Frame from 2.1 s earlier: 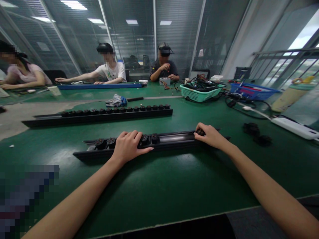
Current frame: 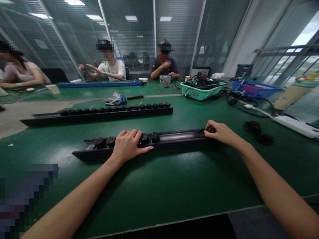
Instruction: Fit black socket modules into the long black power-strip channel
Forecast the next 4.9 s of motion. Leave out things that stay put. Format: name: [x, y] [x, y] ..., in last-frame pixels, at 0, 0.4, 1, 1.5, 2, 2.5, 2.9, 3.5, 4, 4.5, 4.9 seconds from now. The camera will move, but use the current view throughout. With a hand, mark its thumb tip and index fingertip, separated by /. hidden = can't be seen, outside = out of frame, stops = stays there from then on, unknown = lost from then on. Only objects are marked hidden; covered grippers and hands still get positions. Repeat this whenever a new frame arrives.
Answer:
black socket module: [211, 129] [213, 129] [215, 129] [219, 129] [224, 128] [229, 127] [230, 127] [230, 127] [233, 127] [233, 126] [238, 125]
right hand: [205, 132]/[207, 131] [207, 132]/[210, 130] [209, 132]/[212, 131] [212, 133]/[216, 130] unknown

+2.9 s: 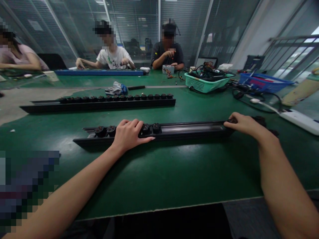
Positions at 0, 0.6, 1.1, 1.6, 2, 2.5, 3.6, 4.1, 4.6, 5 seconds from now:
black socket module: [233, 121] [233, 121] [237, 121] [237, 120] [241, 119] [242, 121] hidden hidden hidden hidden
right hand: [224, 123]/[229, 122] [222, 121]/[230, 123] [227, 120]/[234, 122] [227, 121]/[233, 122] [235, 117]/[242, 119] [234, 120]/[241, 121] [247, 113]/[248, 116] [241, 113]/[242, 115] [213, 111]/[211, 106] [165, 129]/[159, 122]

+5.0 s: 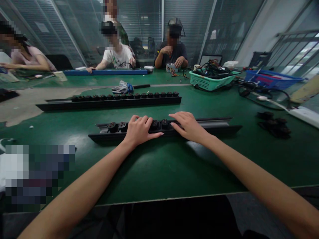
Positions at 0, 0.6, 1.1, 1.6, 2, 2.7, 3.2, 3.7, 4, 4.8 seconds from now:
black socket module: [165, 124] [165, 124] [165, 124] [164, 124] [164, 123] [167, 123] [168, 123] [169, 124] [170, 123] [172, 123]
right hand: [174, 124]/[168, 118] [164, 127]/[164, 121] [164, 127]/[163, 121] [163, 126]/[163, 119] [162, 125]/[162, 120] [164, 125]/[164, 122] [165, 125]/[165, 122] [166, 125]/[166, 122] stops

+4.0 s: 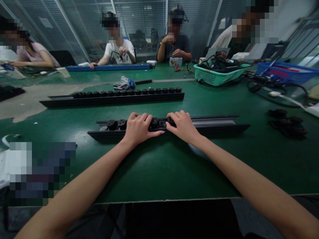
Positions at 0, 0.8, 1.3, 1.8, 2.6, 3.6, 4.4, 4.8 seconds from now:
black socket module: [170, 121] [173, 121] [174, 121] [176, 121] [177, 120] [182, 120] [186, 120] [188, 120]
right hand: [167, 123]/[168, 120] [169, 123]/[169, 120] [170, 124]/[171, 120] [170, 124]/[174, 120] [172, 122]/[175, 120] [178, 120]/[181, 119] [179, 121]/[183, 116] [181, 121]/[185, 119]

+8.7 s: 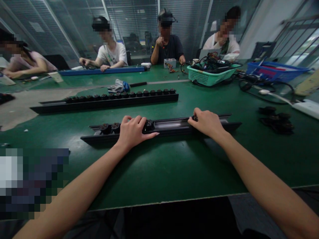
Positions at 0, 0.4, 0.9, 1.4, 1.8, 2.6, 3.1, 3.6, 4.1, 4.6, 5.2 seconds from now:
black socket module: [195, 119] [196, 119] [197, 119] [198, 118] [200, 118] [202, 117] [208, 117] [210, 117] [212, 116] [214, 116] [221, 115]
right hand: [190, 118]/[195, 117] [190, 118]/[194, 118] [193, 117]/[198, 116] [194, 117]/[199, 116] [196, 117]/[202, 115] [196, 117]/[202, 116] [202, 116]/[208, 116] [203, 116]/[208, 116] [205, 116]/[211, 116] [207, 116]/[214, 116] [214, 116]/[220, 116]

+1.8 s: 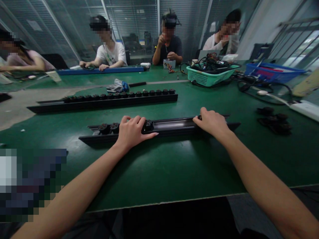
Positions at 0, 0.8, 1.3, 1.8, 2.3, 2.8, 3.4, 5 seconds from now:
black socket module: [200, 118] [202, 118] [207, 117] [209, 117] [212, 117] [214, 116] [220, 115] [237, 114]
right hand: [195, 117]/[202, 116] [196, 117]/[201, 117] [202, 116]/[207, 117] [203, 117]/[208, 117] [205, 116]/[210, 117] [207, 117]/[213, 116] [213, 116]/[220, 116] [228, 114]/[235, 115]

